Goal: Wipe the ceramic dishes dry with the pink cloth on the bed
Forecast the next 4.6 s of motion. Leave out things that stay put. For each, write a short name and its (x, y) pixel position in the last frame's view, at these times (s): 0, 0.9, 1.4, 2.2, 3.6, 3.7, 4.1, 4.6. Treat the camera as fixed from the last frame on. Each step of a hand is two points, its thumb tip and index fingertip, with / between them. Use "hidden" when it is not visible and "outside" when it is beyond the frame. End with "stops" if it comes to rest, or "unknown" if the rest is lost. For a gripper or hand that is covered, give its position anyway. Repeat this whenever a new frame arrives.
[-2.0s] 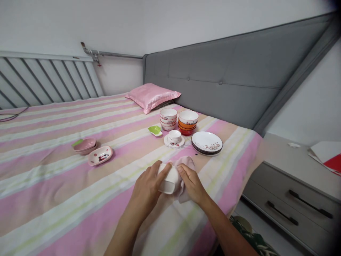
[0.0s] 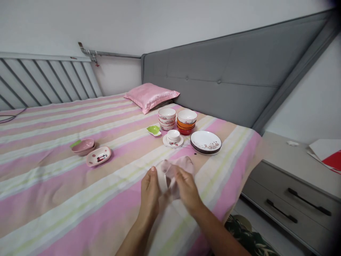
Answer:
white square ceramic bowl: (160, 179) (161, 179) (161, 184) (156, 173) (166, 170) (163, 170) (155, 174) (164, 183)
pale pink cloth: (177, 171) (184, 172) (184, 172) (178, 174) (174, 191) (171, 191) (179, 180) (169, 170)
left hand: (156, 167)/(164, 171) (157, 172)/(162, 182) (156, 170)/(164, 168) (146, 175)/(153, 182) (164, 173)/(164, 183) (158, 169)/(158, 181) (145, 163)/(149, 166) (161, 168)/(165, 168)
right hand: (174, 170)/(165, 164) (167, 181)/(166, 163) (166, 183)/(158, 169) (169, 175)/(163, 164) (172, 168)/(164, 171) (171, 171)/(165, 172) (191, 162)/(192, 160) (170, 174)/(166, 164)

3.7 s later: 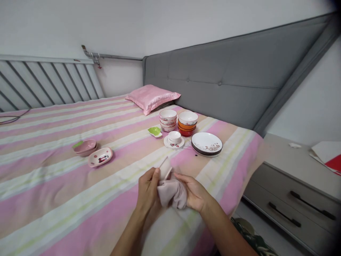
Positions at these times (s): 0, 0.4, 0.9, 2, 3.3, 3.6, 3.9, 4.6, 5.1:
white square ceramic bowl: (165, 171) (156, 175) (165, 184) (158, 185) (150, 174) (148, 174) (146, 172) (155, 178) (154, 176)
pale pink cloth: (173, 193) (180, 181) (171, 171) (163, 175) (181, 182) (179, 182) (175, 185) (181, 177) (181, 179)
left hand: (160, 170)/(160, 182) (147, 164)/(150, 167) (163, 169)/(166, 169) (156, 168)/(161, 166) (136, 169)/(143, 160) (135, 169)/(143, 160) (133, 170)/(142, 161) (146, 169)/(152, 166) (142, 169)/(148, 164)
right hand: (172, 173)/(166, 173) (192, 163)/(193, 161) (171, 175)/(167, 165) (162, 189)/(152, 179) (169, 185)/(165, 169) (163, 191)/(156, 177) (159, 200)/(145, 189) (164, 185)/(162, 166) (168, 186)/(156, 174)

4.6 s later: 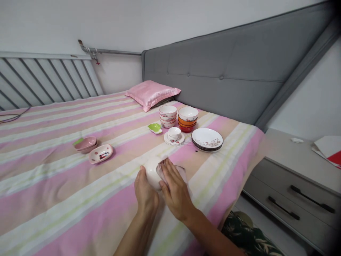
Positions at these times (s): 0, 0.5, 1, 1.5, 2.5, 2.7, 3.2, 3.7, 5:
white square ceramic bowl: (154, 174) (153, 172) (151, 170) (154, 172) (154, 172) (154, 171) (155, 171) (155, 172) (163, 172)
left hand: (145, 165)/(151, 162) (141, 165)/(147, 160) (138, 165)/(145, 162) (142, 164)/(149, 161) (143, 164)/(149, 161) (143, 164)/(149, 162) (143, 163)/(149, 161) (143, 163)/(149, 161) (153, 166)/(158, 174)
right hand: (164, 180)/(161, 162) (167, 181)/(155, 170) (169, 181)/(157, 170) (171, 179)/(161, 167) (172, 178)/(160, 168) (173, 179)/(160, 167) (173, 179)/(160, 167) (173, 179)/(160, 167) (184, 162)/(182, 157)

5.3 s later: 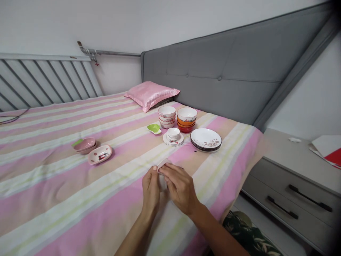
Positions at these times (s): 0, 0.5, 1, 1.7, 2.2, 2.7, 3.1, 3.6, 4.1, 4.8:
white square ceramic bowl: (161, 176) (163, 176) (159, 179) (158, 172) (156, 171) (163, 163) (159, 167) (158, 166) (155, 157) (168, 163)
pale pink cloth: (165, 164) (167, 159) (163, 163) (179, 171) (177, 172) (177, 175) (170, 164) (167, 168) (167, 168) (180, 179)
left hand: (158, 167)/(162, 175) (155, 167)/(160, 177) (155, 166)/(159, 176) (144, 164)/(148, 165) (140, 166)/(145, 166) (155, 165)/(158, 161) (163, 170)/(158, 160) (161, 170)/(158, 161) (154, 163)/(156, 158) (168, 169)/(166, 159)
right hand: (169, 178)/(159, 168) (170, 174)/(164, 159) (163, 184)/(156, 167) (170, 174)/(170, 156) (158, 183)/(170, 159) (165, 178)/(177, 151) (172, 176)/(169, 155) (174, 176)/(168, 155) (165, 181)/(167, 156) (189, 164)/(187, 159)

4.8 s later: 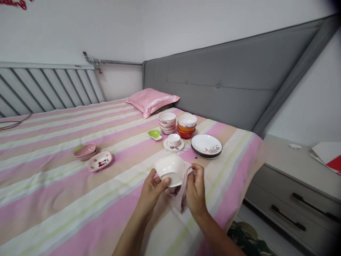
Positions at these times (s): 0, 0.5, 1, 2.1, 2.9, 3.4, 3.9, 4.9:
white square ceramic bowl: (170, 171) (172, 177) (173, 181) (185, 172) (180, 175) (174, 168) (165, 168) (158, 174)
pale pink cloth: (182, 187) (183, 192) (179, 202) (192, 194) (189, 194) (179, 187) (169, 193) (171, 201)
left hand: (171, 177)/(168, 167) (172, 182)/(171, 171) (174, 189)/(171, 178) (181, 180)/(181, 176) (179, 180)/(178, 178) (169, 175)/(176, 173) (160, 170)/(168, 170) (151, 175)/(154, 169)
right hand: (191, 171)/(189, 166) (188, 171)/(184, 171) (187, 170)/(183, 176) (201, 164)/(192, 169) (198, 164)/(190, 170) (186, 176)/(181, 179) (172, 183)/(167, 182) (171, 180)/(169, 177)

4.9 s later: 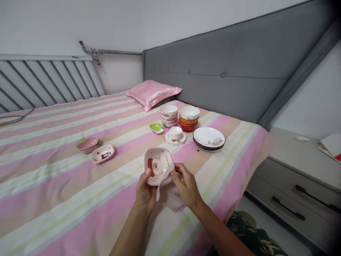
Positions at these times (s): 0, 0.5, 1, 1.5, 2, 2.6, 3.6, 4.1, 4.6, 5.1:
white square ceramic bowl: (158, 166) (161, 169) (172, 173) (163, 169) (161, 168) (161, 168) (165, 171) (166, 170) (165, 172) (167, 176)
pale pink cloth: (172, 192) (177, 191) (183, 193) (176, 196) (178, 196) (182, 175) (175, 171) (177, 170) (178, 184) (175, 177)
left hand: (151, 167)/(155, 161) (162, 174)/(161, 161) (169, 173)/(172, 164) (161, 171)/(162, 161) (160, 172)/(159, 159) (159, 171)/(160, 158) (170, 175)/(169, 159) (172, 178)/(170, 160) (162, 172)/(166, 170) (165, 175)/(169, 178)
right hand: (172, 172)/(170, 169) (176, 169)/(173, 168) (188, 161)/(195, 155) (175, 169)/(175, 165) (173, 169)/(167, 165) (189, 156)/(183, 154) (175, 173)/(179, 169) (173, 174)/(173, 169) (172, 174)/(168, 166) (175, 169)/(171, 164)

